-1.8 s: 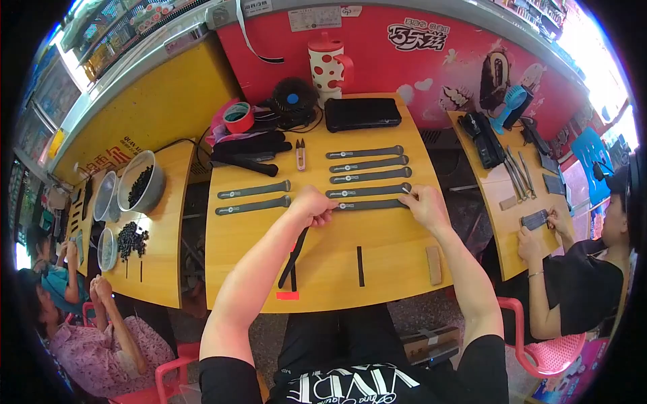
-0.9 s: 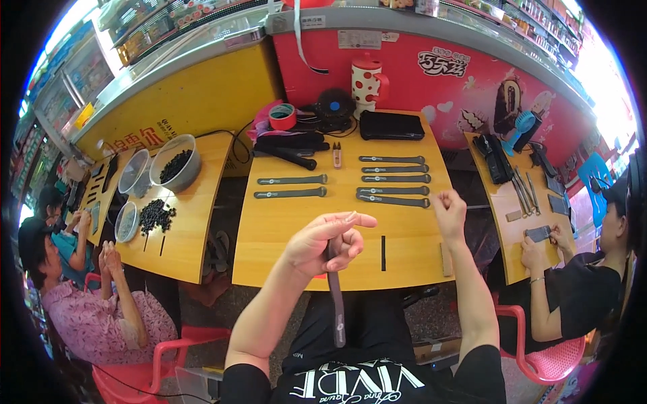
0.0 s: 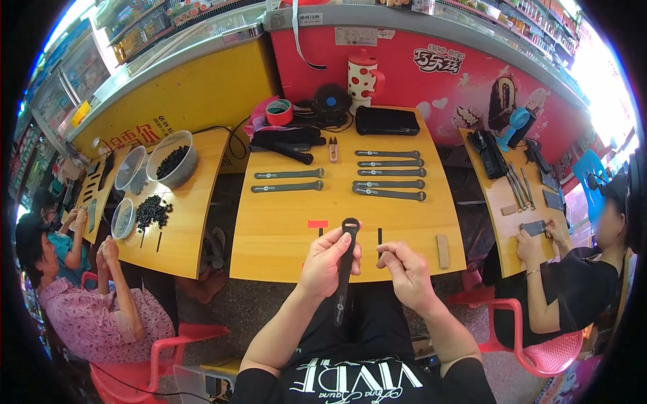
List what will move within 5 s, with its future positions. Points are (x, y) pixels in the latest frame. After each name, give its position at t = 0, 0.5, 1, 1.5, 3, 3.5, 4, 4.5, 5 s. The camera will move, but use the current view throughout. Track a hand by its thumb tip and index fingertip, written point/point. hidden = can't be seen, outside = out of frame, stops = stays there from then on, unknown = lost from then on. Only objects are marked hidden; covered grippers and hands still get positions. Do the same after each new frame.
gray hook-and-loop strap: (345, 272) (349, 274) (350, 274) (356, 260) (349, 277) (351, 275) (351, 275) (367, 251) (371, 257)
small thin pick tool: hidden (367, 240) (370, 241) (374, 245) (380, 248) (380, 249) (379, 248) (381, 253) hidden
left hand: (346, 235)/(362, 228) (350, 235)/(366, 234) (356, 238)/(370, 240) (361, 241)/(370, 252) (363, 240)/(374, 245) (361, 239)/(374, 248) (362, 239)/(375, 247) (370, 252)/(376, 258) (372, 259)/(376, 254)
right hand: (381, 258)/(380, 248) (374, 246)/(372, 241) (378, 253)/(372, 241) (382, 252)/(379, 245) (395, 259)/(391, 248) (392, 258)/(389, 249) (392, 259)/(390, 251) (392, 261)/(388, 251) (381, 257)/(393, 258)

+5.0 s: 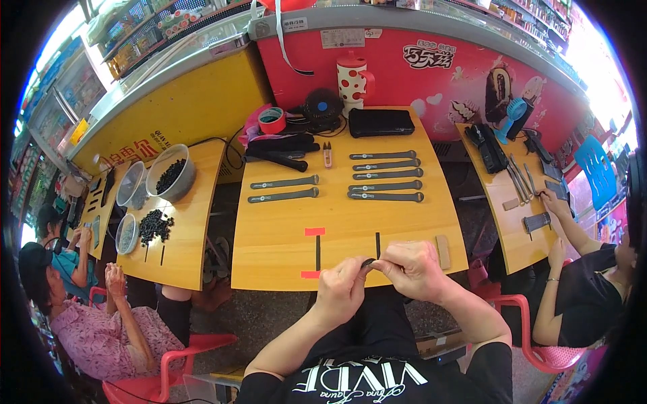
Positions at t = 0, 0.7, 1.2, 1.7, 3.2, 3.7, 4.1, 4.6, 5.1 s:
gray hook-and-loop strap: (366, 265) (365, 259) (370, 259) (371, 259) hidden (338, 251) (349, 235) (350, 227) (361, 223)
left hand: (367, 266)/(370, 261) (369, 267)/(371, 262) (370, 266)/(367, 266) (372, 264)/(367, 270) (376, 282)/(366, 288) (374, 287)/(362, 287) (361, 285)/(364, 282) (354, 276)/(359, 276) (356, 281)/(359, 281)
right hand: (376, 264)/(388, 264) (380, 263)/(391, 261) (384, 264)/(394, 262) (387, 264)/(396, 261) (390, 297)/(389, 290) (378, 281)/(377, 278) (369, 284)/(369, 283) (365, 280)/(368, 278) (366, 287)/(371, 282)

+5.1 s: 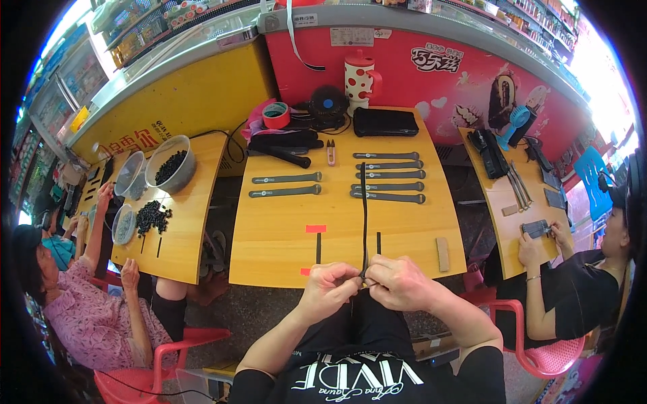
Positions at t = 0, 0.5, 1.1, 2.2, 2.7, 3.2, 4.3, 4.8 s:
gray hook-and-loop strap: (365, 222) (365, 234) (359, 245) (285, 171) (361, 178) (358, 177) (339, 200) (325, 226)
gray hook-and-loop strap: hidden hidden (367, 276) (387, 223) (394, 204) (390, 213) (387, 208) (387, 208)
left hand: (358, 280)/(361, 280) (350, 288)/(351, 289) (349, 299)/(348, 299) (309, 213)/(314, 202) (355, 231)/(363, 228) (348, 215)/(350, 212) (339, 245)/(342, 242) (339, 262)/(344, 265)
right hand: (368, 287)/(373, 281) (378, 277)/(392, 259) (378, 264)/(379, 263) (399, 185)/(384, 179) (433, 169)/(423, 159) (434, 219)/(426, 210) (354, 253)/(351, 247) (353, 274)/(351, 268)

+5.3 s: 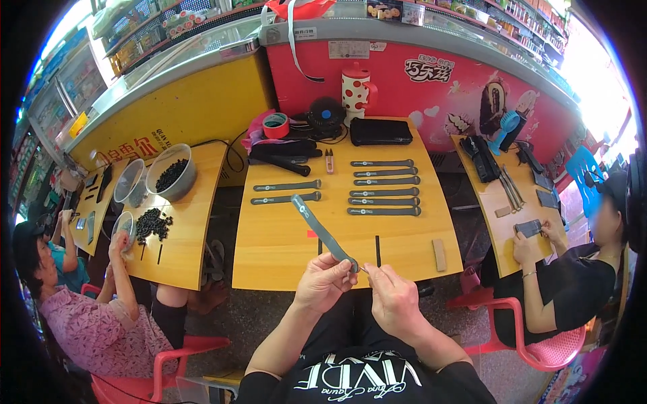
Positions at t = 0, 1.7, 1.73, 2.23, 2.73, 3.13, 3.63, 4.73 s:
gray hook-and-loop strap: (323, 234) (301, 241) (301, 239) (357, 218) (367, 214) (347, 243) (348, 245) (342, 249)
left hand: (345, 262)/(348, 259) (351, 275)/(352, 272) (351, 274)/(351, 272) (353, 274)/(359, 267) (355, 272)/(357, 270) (357, 275)/(357, 270) (354, 270)/(352, 270) (351, 279)/(347, 279)
right hand: (375, 285)/(368, 265) (373, 288)/(365, 280) (374, 287)/(365, 279) (368, 277)/(363, 279) (369, 269)/(369, 257) (371, 286)/(361, 263) (364, 287)/(362, 264) (362, 289)/(353, 269)

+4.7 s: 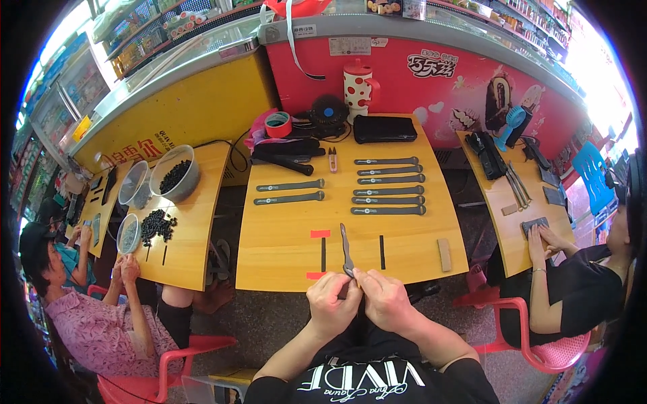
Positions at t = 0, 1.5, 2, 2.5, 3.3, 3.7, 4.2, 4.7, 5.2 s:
gray hook-and-loop strap: (346, 249) (355, 247) (354, 258) (359, 272) (361, 263) (372, 258) (343, 283) (333, 317) (321, 304)
gray hook-and-loop strap: hidden hidden hidden hidden hidden hidden (357, 282) (385, 83) (328, 120)
left hand: (355, 280)/(351, 280) (348, 273)/(349, 268) (342, 276)/(343, 272) (354, 284)/(355, 276) (348, 283)/(352, 280) (354, 293)/(359, 291) (338, 307)/(341, 312) (306, 343)/(306, 343) (297, 326)/(302, 323)
right hand: (366, 290)/(357, 270) (370, 290)/(355, 268) (375, 284)/(360, 262) (352, 290)/(365, 273) (357, 289)/(363, 285) (358, 297)/(366, 288) (376, 271)/(379, 264) (416, 66)/(426, 68) (359, 100)/(361, 99)

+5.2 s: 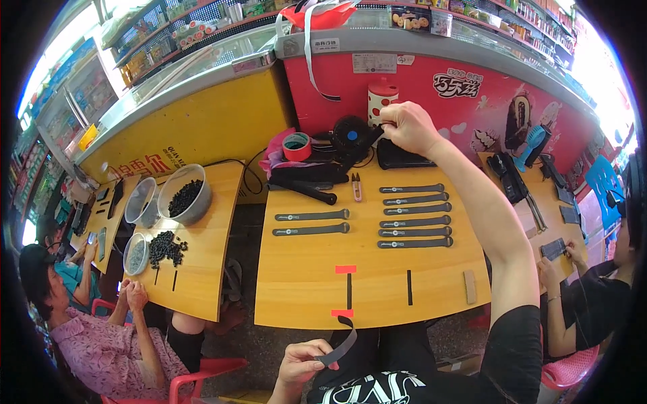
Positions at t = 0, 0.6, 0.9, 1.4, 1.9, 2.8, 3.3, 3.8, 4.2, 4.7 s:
gray hook-and-loop strap: (347, 343) (330, 367) (339, 366) (363, 352) (359, 346) (379, 330) (388, 315) (383, 300) (381, 285) (377, 278)
gray hook-and-loop strap: (358, 151) (325, 190) (288, 249) (307, 252) stops
small thin pick tool: hidden (372, 212) (325, 255) (348, 262) (367, 226) (394, 169) stops
left hand: (321, 365)/(327, 363) (293, 378)/(303, 375) (301, 384)/(309, 381) (324, 368)/(332, 367) (330, 358)/(338, 356) (350, 341)/(350, 339) (348, 321)/(350, 319) (340, 305)/(344, 308) (335, 285)/(341, 291) (336, 280)/(332, 288)
right hand: (387, 125)/(389, 125) (371, 199)/(373, 195) (328, 244)/(323, 241) (351, 251)/(348, 247) (443, 204)/(441, 197) (401, 192)/(389, 194) (423, 312)/(421, 308) (426, 292)/(424, 292) (422, 279)/(420, 276) (421, 275)/(423, 272)

